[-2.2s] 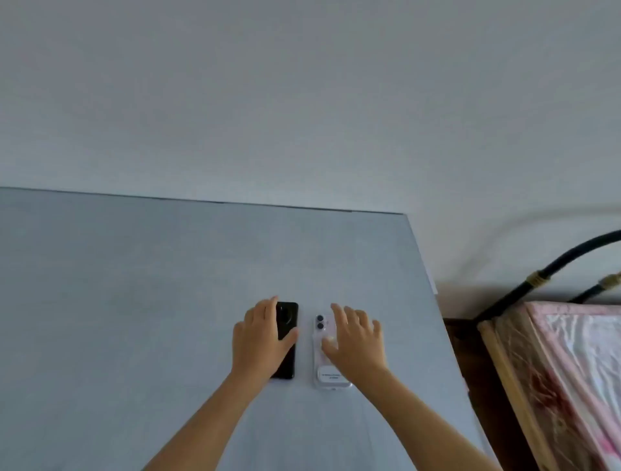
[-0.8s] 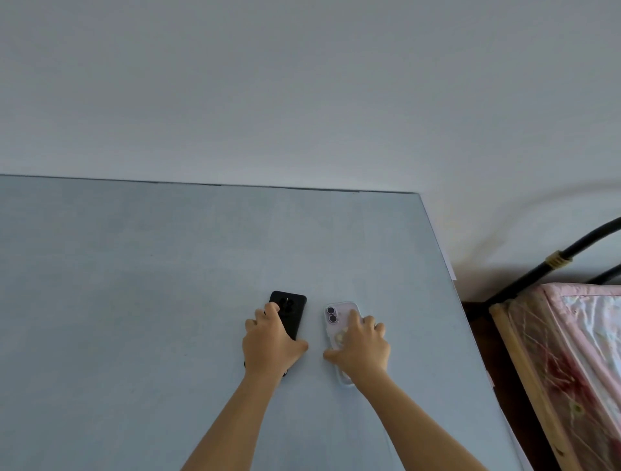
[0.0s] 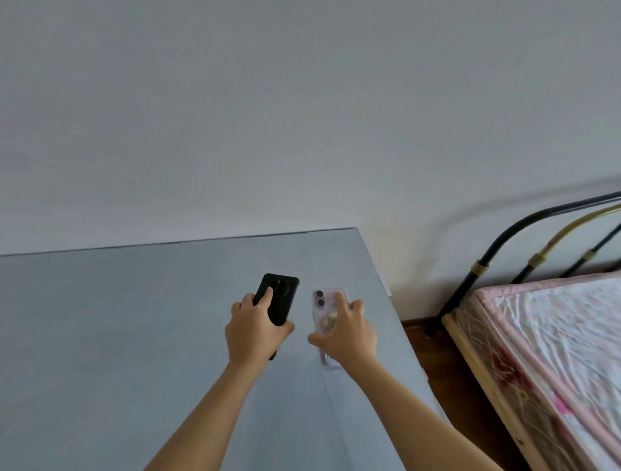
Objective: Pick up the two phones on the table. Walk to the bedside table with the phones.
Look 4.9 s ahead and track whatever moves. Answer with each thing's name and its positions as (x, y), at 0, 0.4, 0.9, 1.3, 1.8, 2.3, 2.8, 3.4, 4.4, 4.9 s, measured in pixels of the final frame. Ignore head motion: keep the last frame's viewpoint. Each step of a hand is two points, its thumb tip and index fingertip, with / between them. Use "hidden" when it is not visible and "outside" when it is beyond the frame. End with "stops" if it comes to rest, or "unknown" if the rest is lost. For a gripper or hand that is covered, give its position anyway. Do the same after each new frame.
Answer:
black phone: (273, 311) (330, 307) outside hidden hidden hidden hidden hidden hidden hidden
lilac phone with flower grip: (332, 326) (389, 350) outside hidden hidden hidden hidden hidden hidden hidden
left hand: (288, 322)/(270, 286) (345, 321)/(336, 275) outside unknown
right hand: (312, 336)/(336, 303) (362, 347)/(405, 318) outside unknown

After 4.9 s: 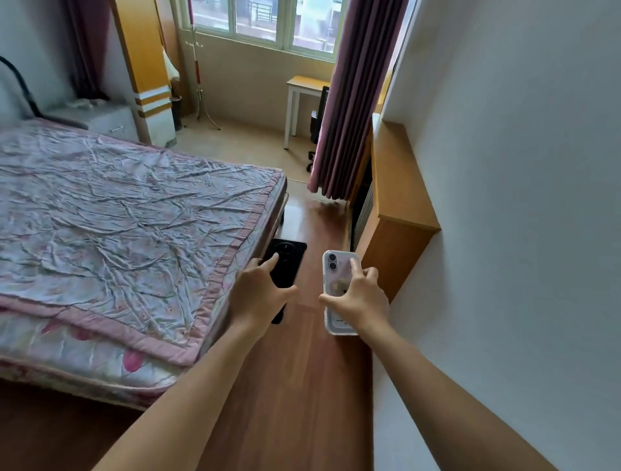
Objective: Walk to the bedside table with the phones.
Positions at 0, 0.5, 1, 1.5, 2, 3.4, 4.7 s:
black phone: (281, 278) (299, 197) (310, 152) (309, 128) (305, 111) (263, 83) (179, 67)
lilac phone with flower grip: (342, 291) (340, 207) (339, 163) (334, 134) (325, 114) (280, 80) (192, 59)
left hand: (298, 286)/(277, 250) (309, 204)/(296, 182) (317, 157)/(309, 142) (315, 132)/(307, 121) (309, 114)/(304, 106) (268, 84)/(258, 79) (186, 68)/(173, 64)
right hand: (321, 294)/(350, 261) (325, 209)/(346, 190) (329, 163)/(345, 152) (326, 134)/(338, 125) (318, 114)/(329, 107) (277, 83)/(277, 78) (191, 63)/(187, 59)

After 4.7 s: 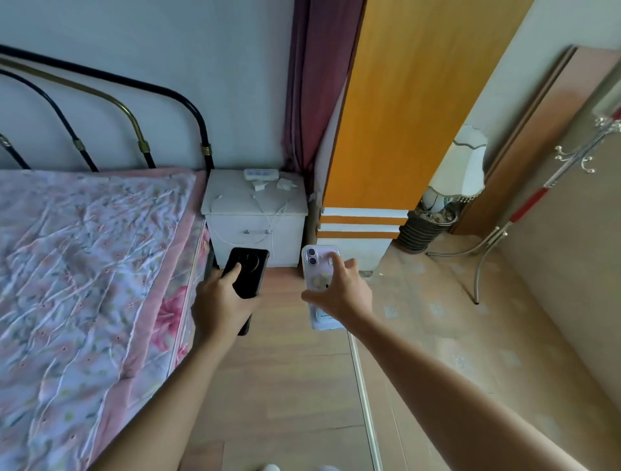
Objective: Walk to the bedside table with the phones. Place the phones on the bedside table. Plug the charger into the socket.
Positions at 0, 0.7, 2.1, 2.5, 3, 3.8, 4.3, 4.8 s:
black phone: (243, 286) (238, 165) (220, 177) (222, 177) (222, 182) (231, 182) stops
lilac phone with flower grip: (322, 286) (283, 169) (241, 191) (242, 195) (246, 197) stops
small white charger: (259, 185) (259, 185) (259, 185) (259, 185) (259, 185) (260, 185) (258, 169) (254, 164)
left hand: (260, 300)/(240, 264) (248, 180)/(230, 162) (227, 188)/(218, 183) (233, 186)/(218, 181) (232, 193)/(218, 186) (240, 196)/(226, 188) (249, 175)/(243, 167) (250, 175)/(246, 167)
right hand: (304, 295)/(325, 264) (272, 176)/(284, 159) (232, 193)/(246, 184) (233, 197)/(248, 189) (239, 199)/(252, 191) (248, 181)/(264, 191) (255, 167)/(259, 172) (253, 165)/(255, 167)

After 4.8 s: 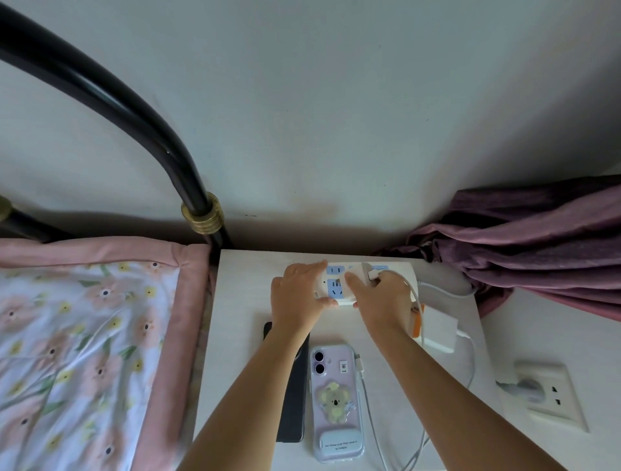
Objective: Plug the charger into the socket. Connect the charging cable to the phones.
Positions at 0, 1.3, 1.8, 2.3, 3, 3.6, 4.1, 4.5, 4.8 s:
black phone: (293, 386) (293, 386) (293, 386) (293, 386) (293, 386) (293, 386) (293, 386) (293, 386) (277, 388)
small white charger: (359, 277) (339, 286) (346, 292) stops
large white and orange charger: (437, 328) (437, 328) (433, 333) (430, 338) (409, 296) (401, 294) (396, 296) (403, 289) (403, 289)
white power strip with blue sockets: (365, 279) (368, 280) (372, 282) (375, 286) (374, 288) (373, 286) (368, 292) stops
left hand: (337, 294)/(323, 255) (328, 290)/(326, 263) (339, 311)/(341, 263) (340, 312)/(342, 264) (340, 314)/(341, 263) (342, 313)/(343, 264) (314, 307)/(317, 271) (263, 373)/(255, 369) (263, 449)/(240, 423)
right hand: (352, 273)/(366, 293) (335, 282)/(352, 280) (397, 306)/(392, 306) (420, 361)/(438, 329) (408, 302)/(395, 288) (393, 283)/(389, 272) (388, 289)/(385, 275) (304, 282)/(297, 279) (259, 385)/(293, 342)

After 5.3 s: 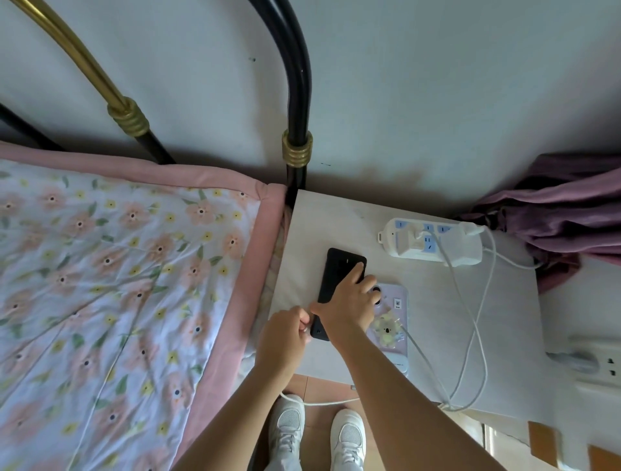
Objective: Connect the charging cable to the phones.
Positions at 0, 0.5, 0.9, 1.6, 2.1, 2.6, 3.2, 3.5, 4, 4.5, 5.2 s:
black phone: (337, 291) (335, 275) (336, 267) (345, 253) (345, 254) (346, 258) (341, 265) (338, 268) (338, 273) (348, 270) (348, 270)
lilac phone with flower grip: (388, 329) (388, 329) (388, 329) (388, 329) (388, 329) (388, 329) (388, 329) (388, 329) (388, 329) (387, 328) (357, 266)
white charging cable: (301, 403) (302, 400) (306, 402) (322, 392) (325, 391) (325, 395) (322, 404) (323, 409) (310, 408) (346, 402) (346, 402)
white charging cable: (437, 381) (437, 381) (437, 381) (437, 381) (437, 381) (437, 381) (437, 381) (437, 381) (437, 381) (485, 373) (458, 374)
left hand: (304, 331)/(307, 322) (308, 309)/(321, 315) (308, 311)/(322, 313) (327, 281)/(336, 295) (329, 284)/(338, 299) (329, 291)/(339, 307) (320, 302)/(332, 320) (314, 307)/(329, 321) (327, 307)/(315, 312) (388, 338)/(370, 316) (356, 259)/(363, 261)
right hand: (314, 305)/(365, 265) (319, 295)/(355, 282) (320, 281)/(336, 283) (330, 245)/(341, 258) (331, 245)/(346, 258) (335, 254)/(346, 258) (330, 269)/(345, 268) (324, 276)/(341, 274) (341, 288)/(349, 305) (393, 322)/(402, 322) (405, 313)/(398, 318)

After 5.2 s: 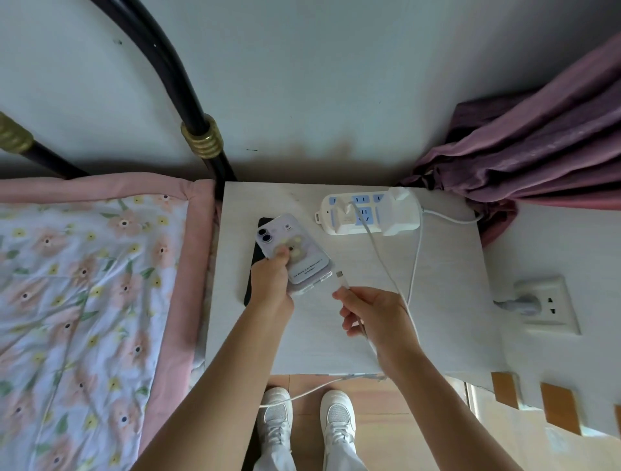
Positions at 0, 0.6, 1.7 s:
lilac phone with flower grip: (295, 253) (299, 249) (327, 281)
white charging cable: (375, 352) (413, 338) (417, 353)
left hand: (288, 246)/(297, 247) (294, 244)/(302, 241) (323, 281)/(321, 285)
right hand: (339, 294)/(332, 300) (327, 288)/(319, 303) (322, 343)/(328, 351)

